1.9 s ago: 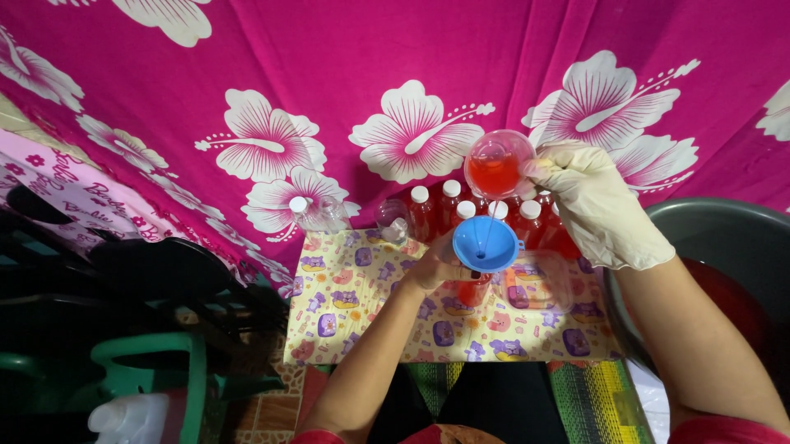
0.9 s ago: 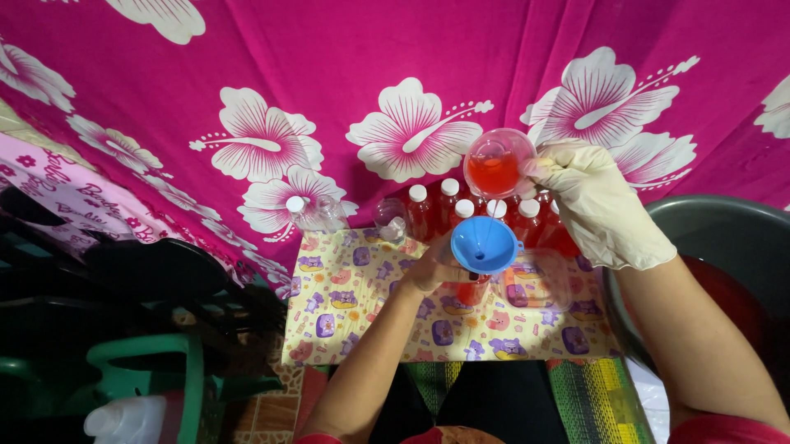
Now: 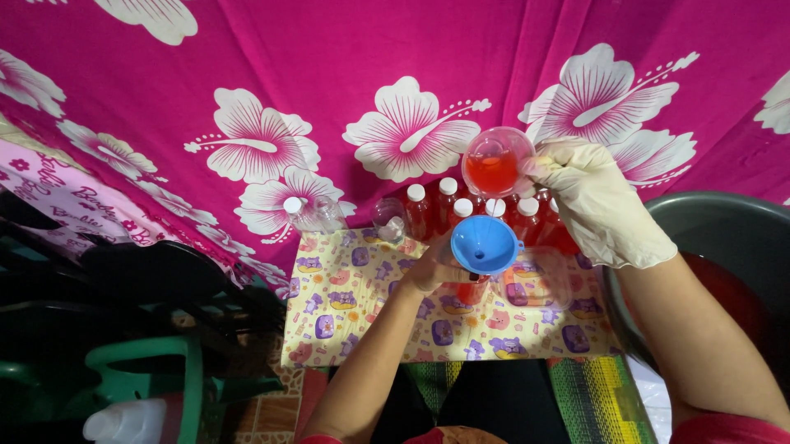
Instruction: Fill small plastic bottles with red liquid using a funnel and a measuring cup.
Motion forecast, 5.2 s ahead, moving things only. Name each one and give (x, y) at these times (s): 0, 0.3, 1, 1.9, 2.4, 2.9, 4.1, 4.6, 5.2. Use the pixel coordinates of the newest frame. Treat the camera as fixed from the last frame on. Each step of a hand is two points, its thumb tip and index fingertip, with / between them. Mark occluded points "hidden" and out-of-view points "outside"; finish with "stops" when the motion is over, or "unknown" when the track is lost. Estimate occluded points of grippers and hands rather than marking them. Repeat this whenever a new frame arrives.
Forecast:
left hand: (488, 278)/(487, 222) (487, 276)/(484, 222) (486, 270)/(488, 222) (483, 263)/(488, 221) (486, 267)/(487, 222) (482, 266)/(486, 222) (488, 271)/(487, 223) (488, 290)/(496, 227) (498, 279)/(497, 230)

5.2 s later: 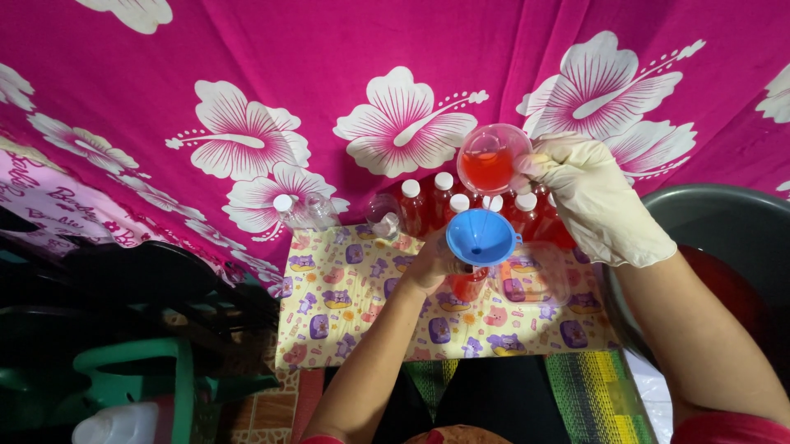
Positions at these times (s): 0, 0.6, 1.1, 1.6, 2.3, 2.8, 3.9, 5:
left hand: (494, 273)/(493, 223) (485, 271)/(486, 220) (480, 280)/(489, 223) (478, 281)/(489, 231) (478, 276)/(490, 222) (478, 276)/(490, 222) (477, 271)/(490, 217) (478, 264)/(490, 215)

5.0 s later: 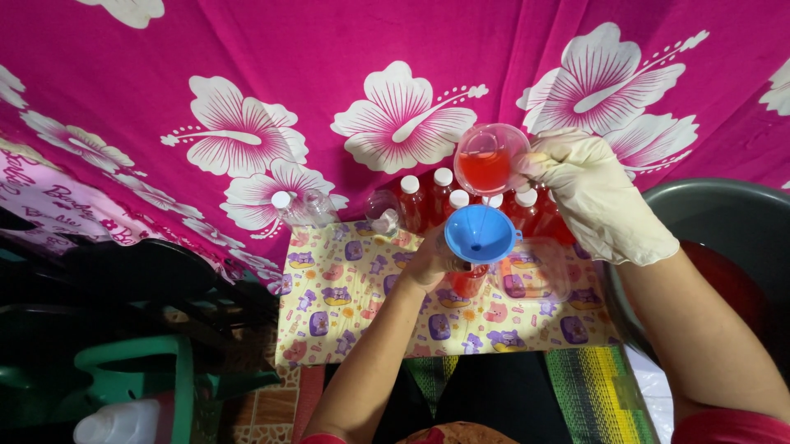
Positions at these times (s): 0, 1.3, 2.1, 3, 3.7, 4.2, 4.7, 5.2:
left hand: (478, 265)/(491, 215) (475, 264)/(487, 218) (476, 262)/(487, 219) (475, 269)/(487, 217) (475, 267)/(485, 216) (473, 267)/(485, 215) (470, 261)/(489, 217) (461, 255)/(485, 219)

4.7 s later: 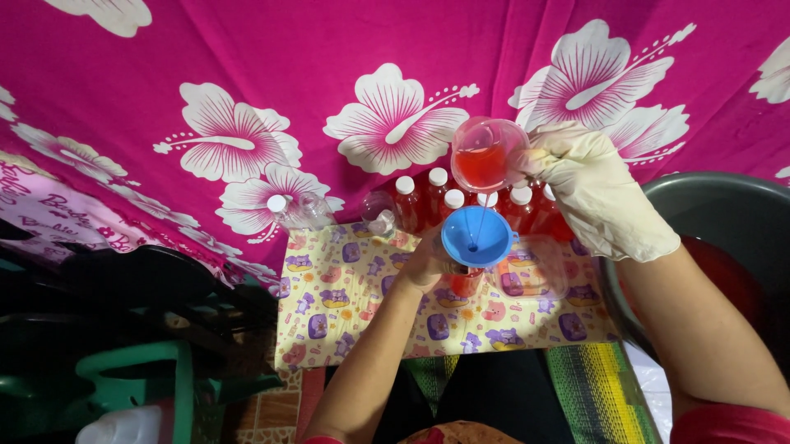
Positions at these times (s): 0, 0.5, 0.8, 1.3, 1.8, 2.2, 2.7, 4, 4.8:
left hand: (469, 259)/(487, 215) (459, 254)/(482, 217) (456, 250)/(484, 218) (463, 260)/(484, 219) (470, 263)/(485, 213) (466, 263)/(487, 213) (464, 268)/(485, 219) (480, 278)/(484, 217) (476, 263)/(485, 214)

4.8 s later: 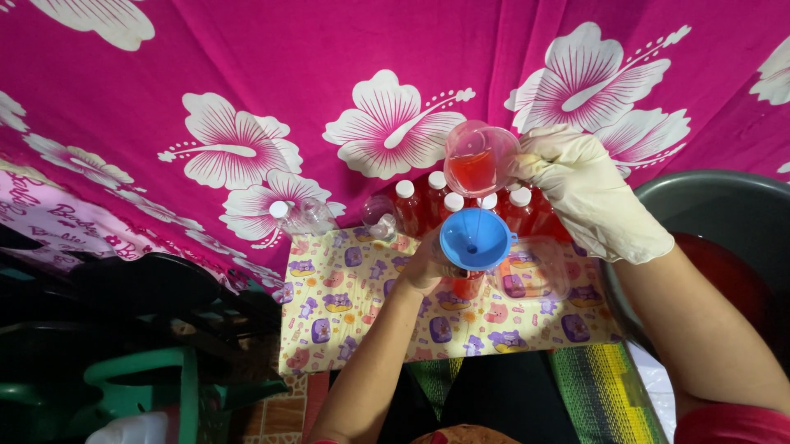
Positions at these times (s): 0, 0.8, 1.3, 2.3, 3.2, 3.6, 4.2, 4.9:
clear pink measuring cup: (481, 158) (481, 157) (481, 158) (484, 170) (486, 166) (490, 167) (493, 166) (488, 200)
left hand: (477, 266)/(484, 216) (477, 259)/(487, 220) (477, 258)/(488, 228) (480, 284)/(478, 233) (437, 291)/(431, 252) stops
right hand: (496, 163)/(509, 185) (495, 166)/(507, 184) (496, 164)/(508, 183) (504, 171)/(514, 186) (499, 171)/(510, 179) (503, 169)/(516, 181) (506, 172)/(515, 182) (491, 206)/(500, 225)

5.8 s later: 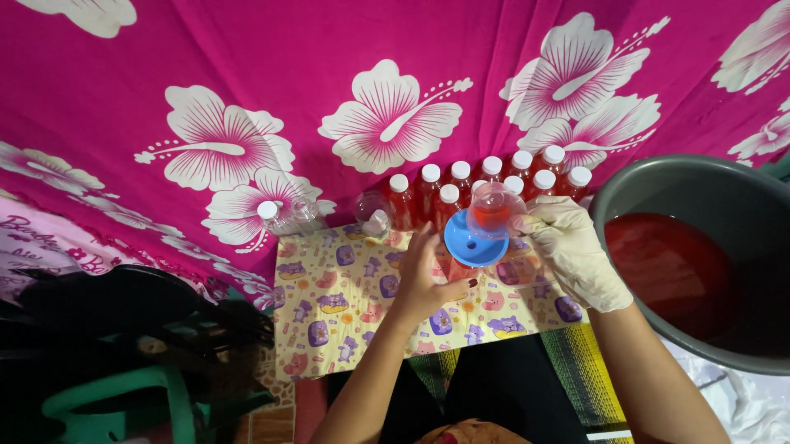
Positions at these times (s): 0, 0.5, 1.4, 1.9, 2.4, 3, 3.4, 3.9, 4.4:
clear pink measuring cup: (495, 210) (495, 210) (494, 198) (493, 199) (548, 198) (532, 261) (519, 267) stops
left hand: (472, 292)/(448, 238) (460, 290)/(444, 247) (474, 287)/(448, 257) (473, 287)/(449, 262) (473, 285)/(447, 261) (470, 282)/(450, 260) (474, 284)/(447, 260) (469, 288)/(451, 264) (464, 316)/(449, 270)
right hand: (507, 214)/(518, 235) (510, 215)/(520, 231) (510, 210)/(518, 228) (513, 212)/(519, 228) (566, 204)/(566, 220) (550, 268)/(548, 283) (527, 270)/(530, 290) (559, 300)/(548, 305) (704, 376)/(715, 374)

